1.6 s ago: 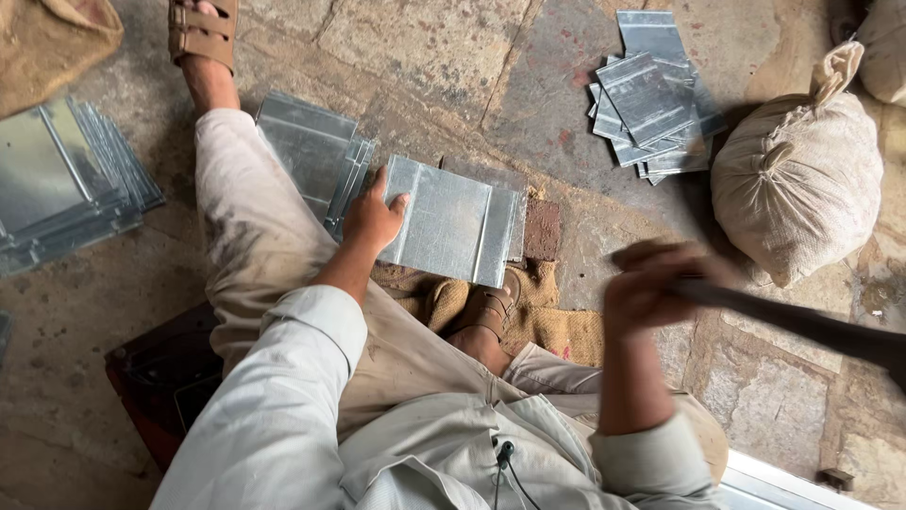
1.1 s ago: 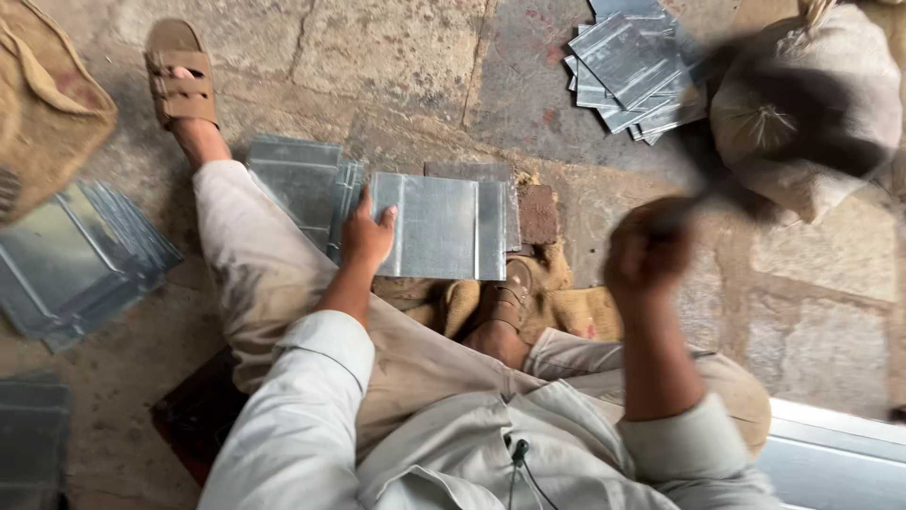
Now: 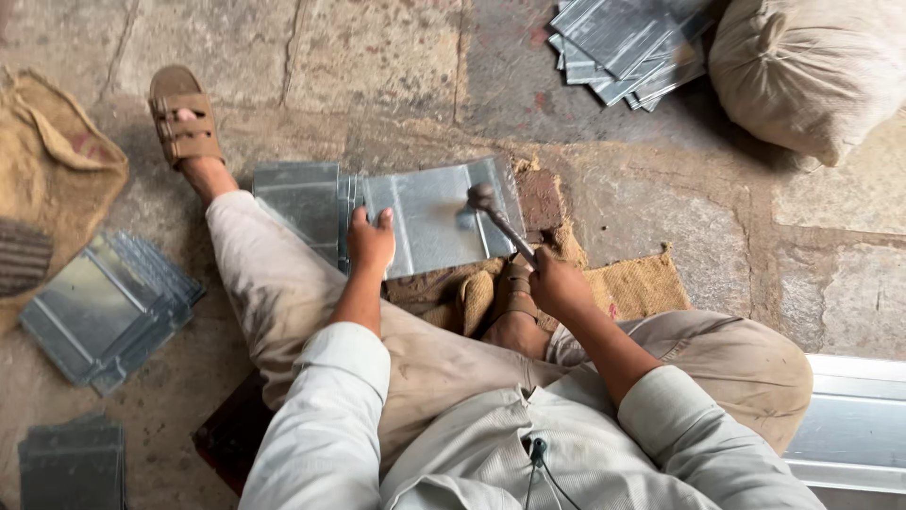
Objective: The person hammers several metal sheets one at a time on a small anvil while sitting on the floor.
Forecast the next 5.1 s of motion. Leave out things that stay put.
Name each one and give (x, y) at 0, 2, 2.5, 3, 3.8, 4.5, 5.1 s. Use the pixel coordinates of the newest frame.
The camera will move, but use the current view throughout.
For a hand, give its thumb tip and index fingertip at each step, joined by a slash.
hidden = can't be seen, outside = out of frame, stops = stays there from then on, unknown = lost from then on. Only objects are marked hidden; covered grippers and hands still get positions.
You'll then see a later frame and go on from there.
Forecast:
metal hammer: (510, 234) (575, 218) (790, 182) (558, 164) (643, 119) (693, 154) (551, 207)
creased galvanized metal sheet: (436, 218) (431, 211) (430, 211) (426, 201) stops
left hand: (388, 211)/(369, 211) (380, 208)/(366, 212) (381, 206)/(369, 209) (374, 200)/(362, 204) stops
right hand: (534, 259)/(538, 249) (560, 242)/(555, 223) (653, 201)/(644, 196) (568, 227)/(571, 229) (614, 195)/(612, 210) (613, 211)/(618, 227) (562, 265)/(567, 265)

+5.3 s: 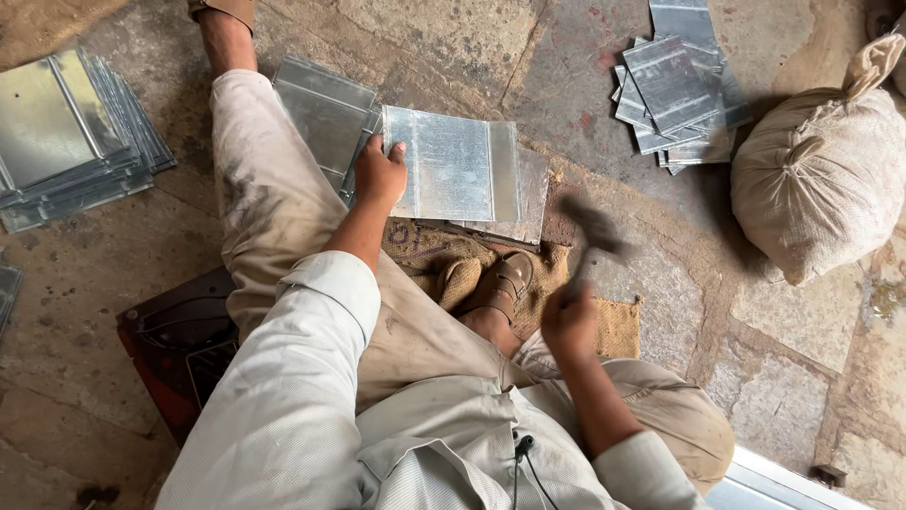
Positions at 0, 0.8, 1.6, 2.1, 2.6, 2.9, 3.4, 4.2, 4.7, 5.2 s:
metal hammer: (583, 262) (597, 197) (543, 217) (658, 209) (556, 220) (553, 235) (556, 255) (666, 225) (557, 220) (791, 292)
creased galvanized metal sheet: (449, 166) (453, 191) (450, 190) (447, 199) (449, 200) (445, 196) (496, 167) (455, 215) stops
left hand: (402, 141)/(385, 139) (414, 166)/(395, 157) (409, 168)/(391, 155) (407, 174)/(395, 152) (405, 174)/(395, 152) (400, 170)/(388, 149) (429, 162)/(423, 152) (428, 214)/(392, 157) (425, 216)/(382, 156) (429, 213)/(375, 153)
right hand: (552, 287)/(560, 288) (573, 228)/(573, 227) (536, 254)/(540, 256) (613, 252)/(616, 259) (550, 263)/(561, 262) (545, 279)/(553, 280) (541, 280)/(538, 287) (622, 278)/(621, 275) (543, 261)/(548, 255) (683, 248)/(683, 258)

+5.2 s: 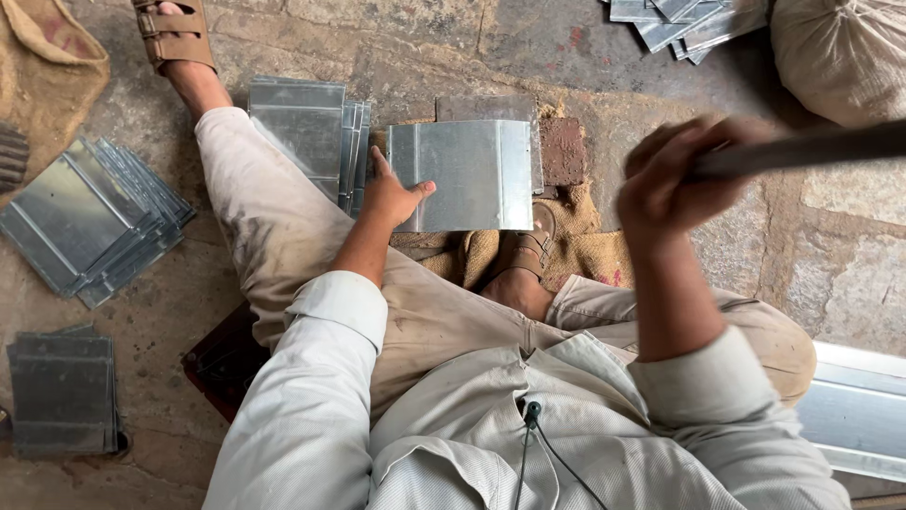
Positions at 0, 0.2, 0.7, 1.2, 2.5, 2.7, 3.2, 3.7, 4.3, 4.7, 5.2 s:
metal hammer: (835, 147) (538, 162) (835, 152) (744, 54) (662, 82) (818, 171) (674, 93) (544, 155) (521, 181) (795, 124) (588, 122)
left hand: (434, 186)/(366, 146) (431, 187)/(364, 148) (431, 184)/(366, 147) (427, 186)/(361, 150) (419, 180)/(347, 148) (423, 179)/(350, 145) (419, 178)/(347, 151) (414, 172)/(345, 146) (412, 168)/(341, 146) (415, 173)/(348, 151) (415, 168)/(351, 144)
right hand: (689, 137)/(688, 150) (546, 206)/(550, 190) (666, 146)/(671, 156) (681, 118)/(688, 119) (642, 140)/(644, 141) (684, 162)/(706, 154) (648, 153)/(646, 149) (568, 219)/(573, 208) (544, 234)/(551, 223) (691, 161)/(697, 175) (576, 199)/(580, 200)

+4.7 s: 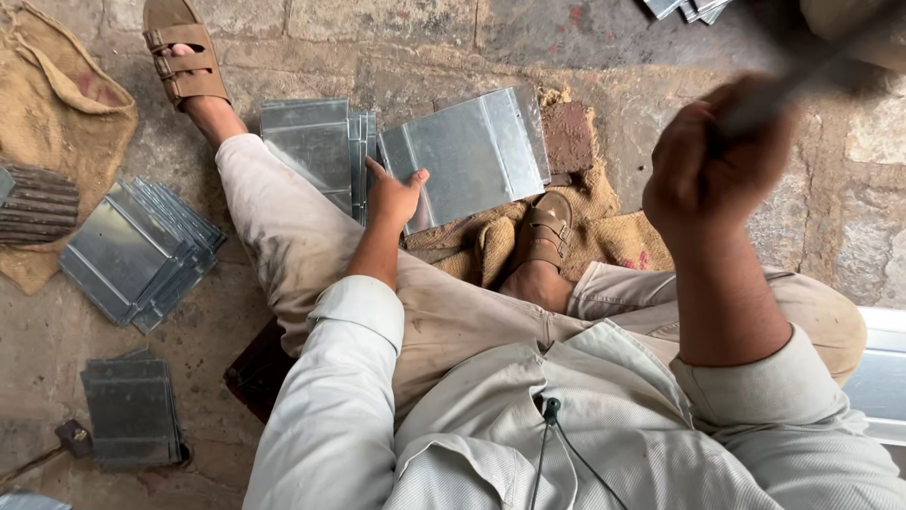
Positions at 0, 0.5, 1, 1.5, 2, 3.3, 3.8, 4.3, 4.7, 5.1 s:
metal hammer: (807, 68) (584, 96) (528, 122) (559, 121) (595, 137) (659, 171) (699, 82) (594, 84) (547, 177) (802, 91)
left hand: (424, 170)/(357, 157) (423, 165)/(359, 149) (433, 172)/(362, 149) (435, 172)/(373, 151) (435, 171)/(366, 148) (436, 169)/(368, 149) (433, 169)/(365, 149) (430, 171)/(363, 155) (431, 168)/(384, 159) (433, 160)/(390, 159)
right hand: (695, 124)/(702, 138) (581, 178)/(585, 179) (534, 145)/(541, 145) (550, 151)/(558, 149) (569, 169)/(574, 163) (634, 189)/(601, 181) (670, 157)/(638, 163) (607, 136)/(596, 164) (545, 200)/(548, 195) (718, 166)/(677, 156)

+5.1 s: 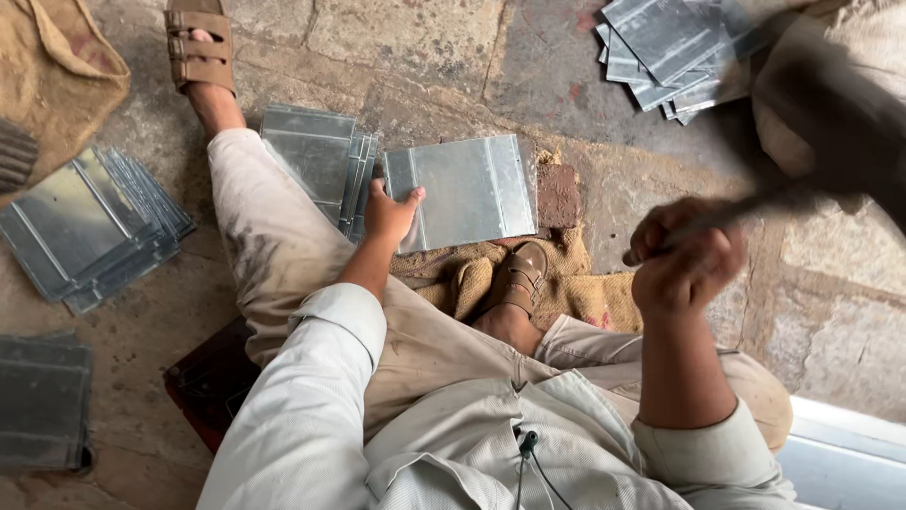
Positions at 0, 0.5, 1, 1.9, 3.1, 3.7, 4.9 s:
metal hammer: (772, 195) (612, 152) (533, 213) (708, 142) (579, 188) (558, 218) (552, 161)
creased galvanized metal sheet: (459, 193) (458, 185) (459, 175) (466, 168) (464, 171) (465, 169) (478, 186)
left hand: (423, 189)/(381, 179) (419, 178)/(381, 170) (420, 174)/(382, 170) (418, 168)/(385, 166) (421, 166)/(382, 164) (424, 166)/(386, 163) (437, 176)/(399, 164)
right hand: (701, 242)/(664, 229) (611, 205)/(597, 222) (545, 241)/(551, 257) (692, 205)/(668, 217) (594, 227)/(583, 249) (577, 250)/(573, 270) (564, 194)/(560, 215)

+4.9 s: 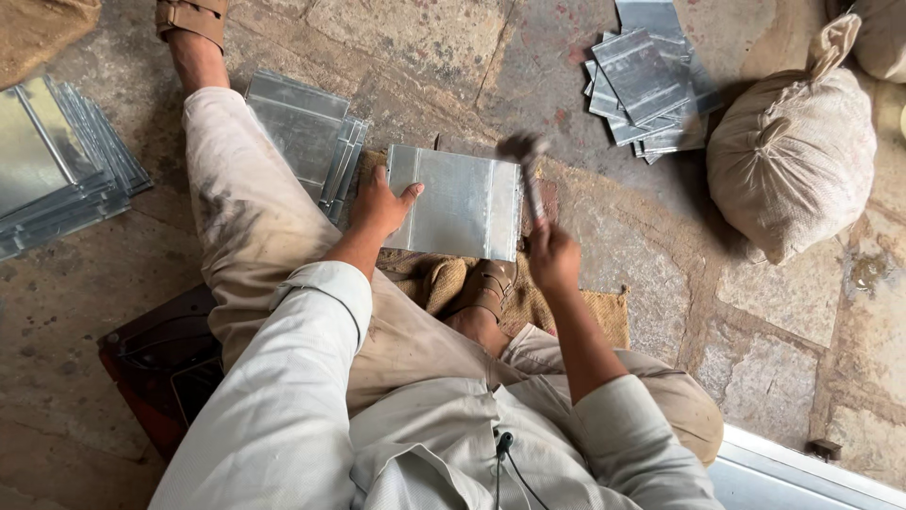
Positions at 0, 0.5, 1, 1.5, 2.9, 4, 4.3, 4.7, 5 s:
metal hammer: (534, 191) (531, 172) (539, 213) (542, 239) (543, 276) (537, 267) stops
creased galvanized metal sheet: (452, 204) (450, 202) (444, 211) (434, 205) (703, 100) stops
creased galvanized metal sheet: (294, 130) (294, 130) (294, 130) (294, 130) (302, 137) (366, 110) (464, 186) (465, 203) (466, 202)
left hand: (421, 185)/(382, 168) (418, 187)/(379, 170) (410, 185)/(381, 181) (385, 164)/(389, 174) (341, 179)/(312, 161) (357, 118)/(357, 108) (453, 215)/(462, 205) (454, 248)/(462, 247) (447, 248)/(466, 237)
right hand: (541, 223)/(533, 242) (539, 207)/(535, 225) (544, 222)/(526, 246) (543, 251)/(528, 275) (521, 293)/(524, 313) (518, 286)/(521, 302) (515, 280)/(517, 295) stops

